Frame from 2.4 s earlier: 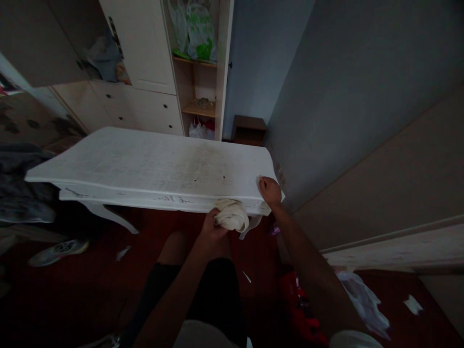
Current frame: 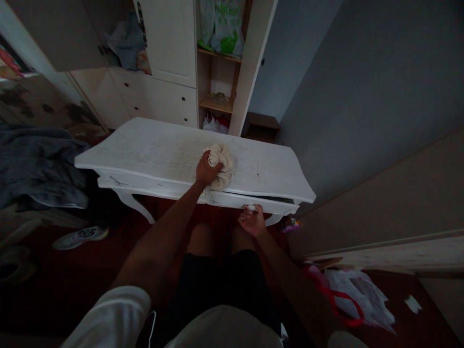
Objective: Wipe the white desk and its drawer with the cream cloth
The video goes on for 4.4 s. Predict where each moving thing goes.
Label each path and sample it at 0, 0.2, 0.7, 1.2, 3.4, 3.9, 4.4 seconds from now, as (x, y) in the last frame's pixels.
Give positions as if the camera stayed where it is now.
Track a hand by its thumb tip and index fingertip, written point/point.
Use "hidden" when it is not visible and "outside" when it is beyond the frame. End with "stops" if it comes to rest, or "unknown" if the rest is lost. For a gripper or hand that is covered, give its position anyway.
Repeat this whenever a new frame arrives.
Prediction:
cream cloth: (220, 166) (220, 166) (221, 167) hidden (248, 201) (278, 213) (277, 220)
white desk drawer: (251, 203) (253, 213) (255, 233) (254, 237) (250, 239) (248, 238) hidden
right hand: (252, 204)/(249, 206) (255, 222)/(251, 226) (259, 264)/(248, 273) (257, 273)/(247, 278) (255, 278)/(246, 281) (255, 279)/(249, 285) unknown

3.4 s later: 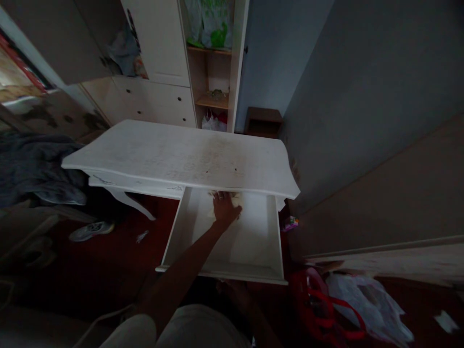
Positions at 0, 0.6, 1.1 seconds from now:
cream cloth: (228, 198) (261, 211) (258, 218)
left hand: (239, 207)/(229, 192) (264, 221)/(269, 205) (259, 232)/(267, 219)

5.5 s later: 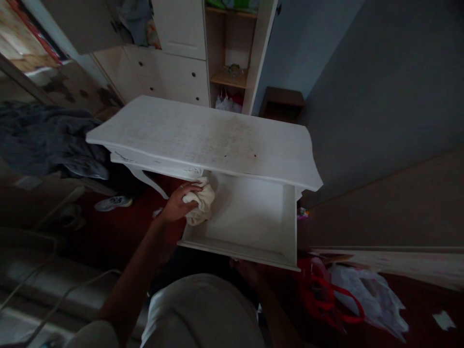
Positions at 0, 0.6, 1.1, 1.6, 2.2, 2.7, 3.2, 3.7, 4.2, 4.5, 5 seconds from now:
cream cloth: (199, 201) (213, 235) (278, 249) (286, 208) (274, 207) (257, 133) (248, 148) stops
white desk drawer: hidden (244, 219) (241, 218) (238, 217) (235, 219) (241, 220) (241, 219) (245, 217) (245, 216) (245, 212) (247, 201)
left hand: (198, 202)/(202, 192) (215, 250)/(222, 238) (291, 276)/(297, 257) (293, 219)/(303, 212) (282, 199)/(290, 192) (259, 127)/(262, 112) (222, 131)/(220, 128) (205, 150)/(209, 148) stops

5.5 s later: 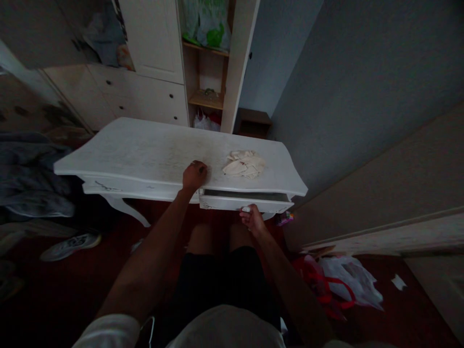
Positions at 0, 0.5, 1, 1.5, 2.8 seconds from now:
cream cloth: (244, 164) (244, 164) (244, 164) (244, 164) (218, 197)
left hand: (204, 170)/(207, 169) (204, 170)/(207, 169) (204, 170)/(207, 169) (204, 170)/(207, 169) (221, 205)/(212, 195)
right hand: (249, 205)/(244, 208) (248, 194)/(244, 197) (250, 197)/(249, 202) (295, 174)/(291, 177) (291, 176)/(289, 176)

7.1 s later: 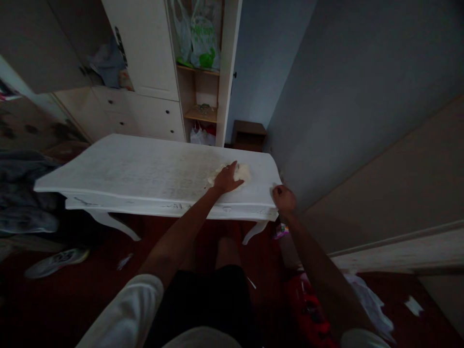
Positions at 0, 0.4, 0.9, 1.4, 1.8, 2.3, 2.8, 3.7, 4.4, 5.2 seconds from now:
white desk drawer: (231, 211) (231, 211) (231, 211) (231, 211) (231, 211) (231, 211) (230, 209) (227, 223) (229, 243) (228, 251)
left hand: (242, 181)/(236, 162) (219, 175)/(216, 165) (189, 181)/(193, 186) (192, 185)/(197, 187) (194, 186)/(200, 186) (195, 212)/(200, 208) (231, 207)/(229, 212) (228, 236)/(227, 240) (228, 281)/(229, 286) (226, 298)/(227, 299)
right hand: (276, 188)/(275, 189) (277, 189)/(276, 190) (281, 187)/(281, 186) (279, 189)/(279, 189) (279, 189)/(279, 189) (279, 189)/(278, 190) (279, 189)/(278, 190) (279, 189)/(277, 190) (278, 189)/(276, 190) (230, 178)/(244, 156)

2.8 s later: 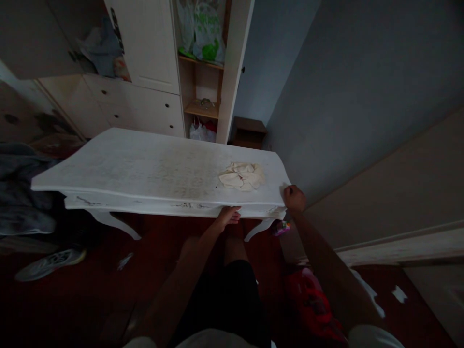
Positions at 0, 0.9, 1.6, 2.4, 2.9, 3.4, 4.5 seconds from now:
cream cloth: (241, 176) (241, 176) (241, 176) (241, 176) (235, 183) (245, 238) (204, 218)
white desk drawer: (239, 208) (238, 222) (240, 242) (239, 250) (238, 251) (240, 248) (242, 249)
left hand: (241, 206)/(239, 211) (242, 236)/(240, 239) (246, 281)/(244, 285) (243, 297)/(242, 297) (243, 298)/(242, 296) (244, 297)/(244, 295) (243, 295)/(246, 297)
right hand: (289, 188)/(287, 189) (288, 188)/(286, 189) (288, 188)/(285, 189) (242, 177)/(255, 155) (239, 192)/(236, 176) (250, 251)/(245, 235) (201, 230)/(200, 209)

